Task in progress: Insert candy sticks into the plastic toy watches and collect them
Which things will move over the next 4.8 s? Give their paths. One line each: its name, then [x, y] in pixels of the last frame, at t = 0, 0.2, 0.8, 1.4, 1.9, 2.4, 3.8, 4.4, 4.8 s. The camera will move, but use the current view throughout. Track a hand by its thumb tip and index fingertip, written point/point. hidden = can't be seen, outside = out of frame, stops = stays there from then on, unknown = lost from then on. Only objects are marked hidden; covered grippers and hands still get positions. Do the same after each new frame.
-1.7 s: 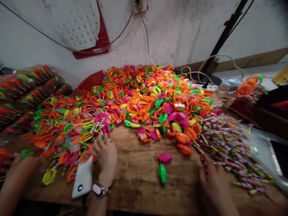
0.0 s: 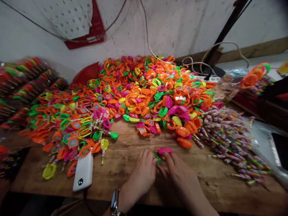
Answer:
green toy watch: [157, 160] [158, 162] [159, 165] hidden hidden hidden hidden hidden hidden
orange toy watch: [144, 131] [144, 131] [144, 131] [144, 131] [144, 131] [143, 133] [156, 151] [150, 150] [122, 141]
wrapped candy stick: hidden hidden hidden hidden hidden hidden [166, 158] [156, 158] [148, 153]
left hand: [154, 159]/[156, 165] [155, 162]/[158, 168] [154, 162]/[157, 167] [147, 163]/[149, 167] [135, 141]/[134, 135] [144, 134]/[138, 127] [155, 151]/[152, 144] [149, 147]/[145, 142] [146, 136]/[143, 134]
right hand: [161, 161]/[162, 154] [162, 164]/[162, 163] [164, 164]/[164, 168] [155, 168]/[156, 171] [185, 160]/[186, 151] [207, 154]/[205, 144] [160, 162]/[159, 152] [153, 158]/[153, 157] [198, 146]/[197, 140]

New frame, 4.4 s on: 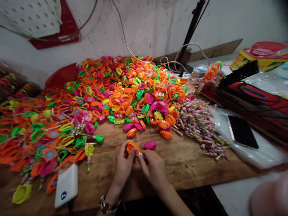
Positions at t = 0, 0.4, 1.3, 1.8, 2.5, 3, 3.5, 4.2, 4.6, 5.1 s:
orange toy watch: [133, 148] [105, 144] [105, 144] [105, 144] [105, 144] [105, 144] [105, 144] hidden hidden hidden
orange toy watch: [132, 133] [131, 133] [142, 148] [143, 149] [144, 151] [144, 153] [119, 144] [95, 149] stops
wrapped candy stick: [140, 155] [132, 151] [116, 145] [116, 145] [116, 145] [116, 145] hidden hidden hidden hidden
wrapped candy stick: hidden hidden [154, 145] [155, 147] [152, 152] [153, 153] [131, 142] [104, 146] stops
wrapped candy stick: hidden hidden [180, 152] [180, 152] [180, 152] [180, 152] [180, 152] [178, 147] [167, 147] [159, 148]
left hand: [133, 145]/[130, 141] [131, 136]/[128, 135] [138, 143]/[141, 139] [149, 153]/[145, 139] [148, 154]/[147, 141] [148, 155]/[148, 145] [122, 144]/[120, 138] [147, 146]/[147, 139] [154, 150]/[155, 149] [153, 152]/[157, 151]
right hand: [138, 155]/[138, 154] [178, 137]/[177, 132] [155, 148]/[148, 142] [155, 149]/[151, 145] [153, 154]/[150, 144] [153, 152]/[154, 153] [151, 154]/[153, 141] [180, 148]/[178, 149] [168, 149]/[165, 143] [161, 153]/[157, 143]

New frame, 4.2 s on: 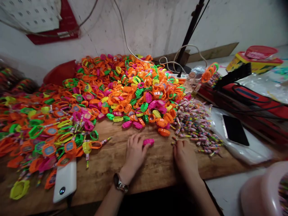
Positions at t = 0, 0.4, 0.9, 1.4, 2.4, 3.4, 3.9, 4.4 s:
pink toy watch: [148, 142] [151, 142] [148, 143] [144, 153] [85, 138] stops
pink toy watch: [127, 125] [127, 125] [127, 125] [127, 125] [127, 125] [140, 140] [133, 146] [129, 148]
wrapped candy stick: [174, 143] [164, 143] [156, 144] [127, 150] [87, 158] stops
left hand: [145, 143]/[145, 137] [152, 146]/[152, 146] [150, 148]/[155, 147] [141, 155]/[145, 158] [111, 129]/[109, 124] [143, 144]/[144, 132] [143, 150]/[141, 138] [134, 145]/[135, 141]
right hand: [176, 145]/[174, 146] [165, 146]/[162, 140] [158, 149]/[155, 140] [150, 154]/[151, 159] [179, 140]/[179, 134] [151, 142]/[145, 134] [151, 144]/[144, 139] unknown

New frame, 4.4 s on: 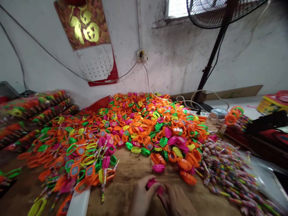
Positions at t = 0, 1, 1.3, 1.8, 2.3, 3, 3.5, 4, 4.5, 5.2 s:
pink toy watch: [155, 186] [157, 190] [153, 188] [126, 156] stops
yellow toy watch: [136, 150] [136, 150] [136, 150] [136, 150] [140, 156] [166, 175] [166, 182] [167, 185] [156, 200] [152, 196]
wrapped candy stick: hidden [164, 198] [160, 193] hidden hidden hidden hidden hidden hidden hidden
wrapped candy stick: hidden hidden hidden hidden [219, 193] [181, 181] [177, 184] [174, 187] hidden hidden
left hand: [157, 183]/[157, 178] [158, 185]/[159, 181] [153, 180]/[151, 177] [140, 160]/[140, 152] [140, 158]/[140, 157] [168, 177]/[165, 167] [170, 186]/[170, 174] [165, 191]/[173, 179] [158, 207]/[162, 186] [155, 193]/[156, 192]

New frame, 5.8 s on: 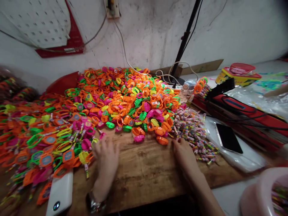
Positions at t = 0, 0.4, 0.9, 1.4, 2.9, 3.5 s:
pink toy watch: [139, 139] [140, 139] [147, 146] [146, 146] [94, 157] [94, 157]
orange toy watch: [135, 131] [135, 131] [135, 131] [135, 131] [133, 134] [144, 146]
wrapped candy stick: [174, 138] [174, 144] [169, 149] [156, 149] [107, 154] [107, 154]
wrapped candy stick: hidden hidden hidden hidden [174, 131] [171, 141]
left hand: [117, 142]/[112, 138] [143, 141]/[140, 136] [149, 149]/[149, 138] [150, 151]/[147, 139] [129, 138]/[127, 134] [145, 146]/[146, 140]
right hand: [177, 145]/[172, 140] [170, 144]/[171, 144] [161, 150]/[161, 145] [156, 155]/[153, 137] [173, 139]/[171, 136] [173, 142]/[174, 142]

